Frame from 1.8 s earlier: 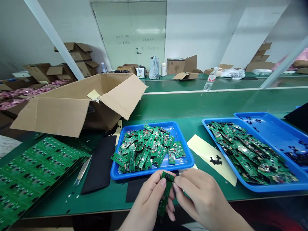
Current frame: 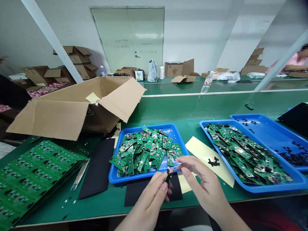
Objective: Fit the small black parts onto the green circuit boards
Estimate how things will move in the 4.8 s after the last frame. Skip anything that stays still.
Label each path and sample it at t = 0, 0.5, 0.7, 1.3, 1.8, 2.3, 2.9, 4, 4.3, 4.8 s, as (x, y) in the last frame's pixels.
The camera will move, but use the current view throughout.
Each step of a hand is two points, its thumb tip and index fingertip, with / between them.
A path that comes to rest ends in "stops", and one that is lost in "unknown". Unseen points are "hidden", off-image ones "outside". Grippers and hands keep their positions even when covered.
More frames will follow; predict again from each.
green circuit board: (167, 182) (174, 182) (174, 188) (175, 197) (167, 192) (164, 193) (165, 197) (168, 187) (169, 182) (175, 193)
short black foam strip: (169, 173) hidden hidden hidden hidden (171, 181) (173, 176) (172, 172) (179, 184) hidden
left hand: (167, 181)/(176, 175) (162, 184)/(173, 170) (169, 188)/(172, 173) (180, 215)/(181, 187) (167, 183)/(175, 179) (163, 175)/(173, 182) (165, 178)/(174, 204) (168, 177)/(181, 183) (170, 190)/(176, 168) (172, 194)/(176, 179)
right hand: (185, 169)/(177, 163) (179, 191)/(180, 211) (180, 200)/(183, 224) (174, 199)/(181, 214) (174, 184)/(170, 185) (177, 184)/(170, 181) (183, 175)/(176, 179) (185, 176)/(178, 153) (185, 182)/(180, 194) (180, 201)/(184, 215)

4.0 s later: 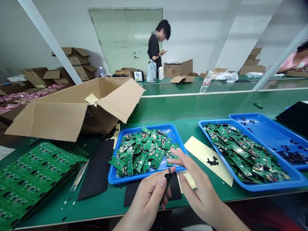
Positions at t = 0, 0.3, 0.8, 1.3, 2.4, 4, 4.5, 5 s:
green circuit board: (167, 186) (167, 181) (173, 193) (173, 196) (174, 203) hidden hidden hidden
black foam sheet: (132, 194) (132, 194) (132, 194) (132, 194) (132, 194) (132, 194) (146, 200) (158, 206)
short black foam strip: (170, 172) (177, 183) hidden hidden hidden hidden hidden hidden
left hand: (166, 177)/(179, 182) (168, 190)/(174, 168) (170, 193)/(174, 179) (185, 216)/(182, 184) (175, 200)/(184, 197) unknown
right hand: (183, 175)/(175, 153) (182, 181)/(178, 193) (178, 200)/(182, 213) (175, 203)/(183, 212) (175, 185)/(179, 191) (271, 150)/(272, 152) (222, 166)/(219, 160) (155, 188)/(148, 189)

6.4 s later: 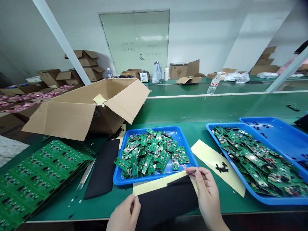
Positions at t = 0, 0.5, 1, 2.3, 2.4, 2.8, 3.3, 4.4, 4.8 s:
green circuit board: hidden hidden hidden (162, 158) (167, 165) (167, 188) (178, 199) stops
black foam sheet: (166, 205) (174, 207) (168, 197) (149, 197) stops
long black foam strip: (179, 179) (187, 183) (285, 182) (210, 179) (208, 179) (201, 186) (185, 183) (189, 184) (184, 183)
left hand: (135, 198)/(134, 211) (174, 227)/(171, 197) (167, 215)/(168, 192) (160, 158)/(160, 158) (163, 162)/(162, 164) (173, 170)/(174, 176) (184, 182)/(189, 182) (184, 180)/(186, 188) (183, 182)/(187, 195)
right hand: (197, 171)/(193, 172) (203, 175)/(199, 176) (290, 177)/(299, 179) (212, 184)/(206, 177) (210, 184)/(204, 177) (200, 188)/(197, 169) (192, 190)/(185, 192) (193, 188)/(183, 182) (194, 185)/(182, 182)

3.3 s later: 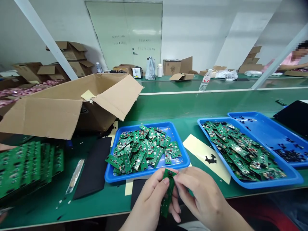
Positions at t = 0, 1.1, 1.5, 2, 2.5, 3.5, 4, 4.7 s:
green circuit board: (167, 192) (168, 192) (169, 193) (172, 192) (175, 198) (174, 198) (171, 183) (170, 184)
long black foam strip: (174, 176) (178, 176) (173, 175) (176, 168) (180, 160) (177, 163) (174, 157) (180, 178)
left hand: (173, 175)/(179, 175) (173, 173)/(175, 180) (173, 175)/(176, 187) (174, 178)/(176, 197) (175, 182)/(180, 204) (180, 190)/(194, 188) (174, 190)/(177, 166) (167, 186)/(166, 173)
right hand: (180, 182)/(173, 184) (181, 180)/(172, 175) (182, 177)/(171, 175) (185, 179)/(172, 179) (193, 169)/(185, 160) (180, 178)/(172, 178) (188, 187)/(179, 175) (183, 209)/(180, 209)

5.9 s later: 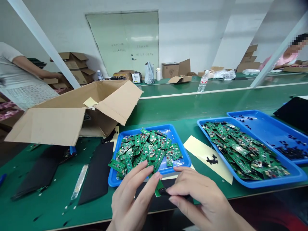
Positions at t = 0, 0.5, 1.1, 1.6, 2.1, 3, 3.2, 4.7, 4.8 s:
green circuit board: (158, 187) (156, 182) (157, 186) (159, 189) (154, 196) (161, 194) (163, 183) (164, 192) (161, 188)
long black foam strip: (164, 191) (164, 188) (161, 191) (161, 187) hidden hidden (174, 175) hidden hidden
left hand: (146, 186)/(158, 179) (145, 182)/(154, 175) (147, 188)/(156, 177) (163, 198)/(163, 174) (157, 179)/(168, 187) (162, 178)/(165, 206) (160, 182)/(171, 185) (170, 203)/(168, 177) (172, 203)/(167, 173)
right hand: (172, 199)/(164, 203) (167, 200)/(161, 191) (167, 192)/(167, 198) (167, 188)/(161, 185) (169, 186)/(159, 177) (173, 176)/(157, 170) (182, 178)/(166, 161) (167, 198)/(165, 192) (168, 192)/(166, 194)

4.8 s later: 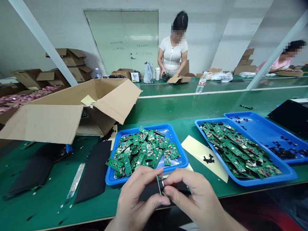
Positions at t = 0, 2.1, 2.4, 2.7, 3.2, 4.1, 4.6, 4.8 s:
green circuit board: (160, 185) (181, 178) hidden hidden hidden hidden hidden hidden
green circuit board: hidden hidden hidden hidden (123, 165) (132, 173) (137, 175) (140, 177)
long black foam strip: hidden (196, 180) (238, 144) (245, 140) (221, 148) (158, 175) (168, 164) (162, 172)
left hand: (170, 200)/(166, 171) (173, 164)/(178, 162) (159, 172)/(162, 167) (133, 174)/(135, 172) (128, 163)/(124, 162) (133, 169)/(124, 164) unknown
right hand: (166, 189)/(164, 191) (187, 183)/(187, 171) (230, 144)/(234, 142) (241, 139)/(246, 141) (216, 152)/(215, 150) (157, 179)/(151, 168) (171, 173)/(164, 155) (164, 185)/(157, 163)

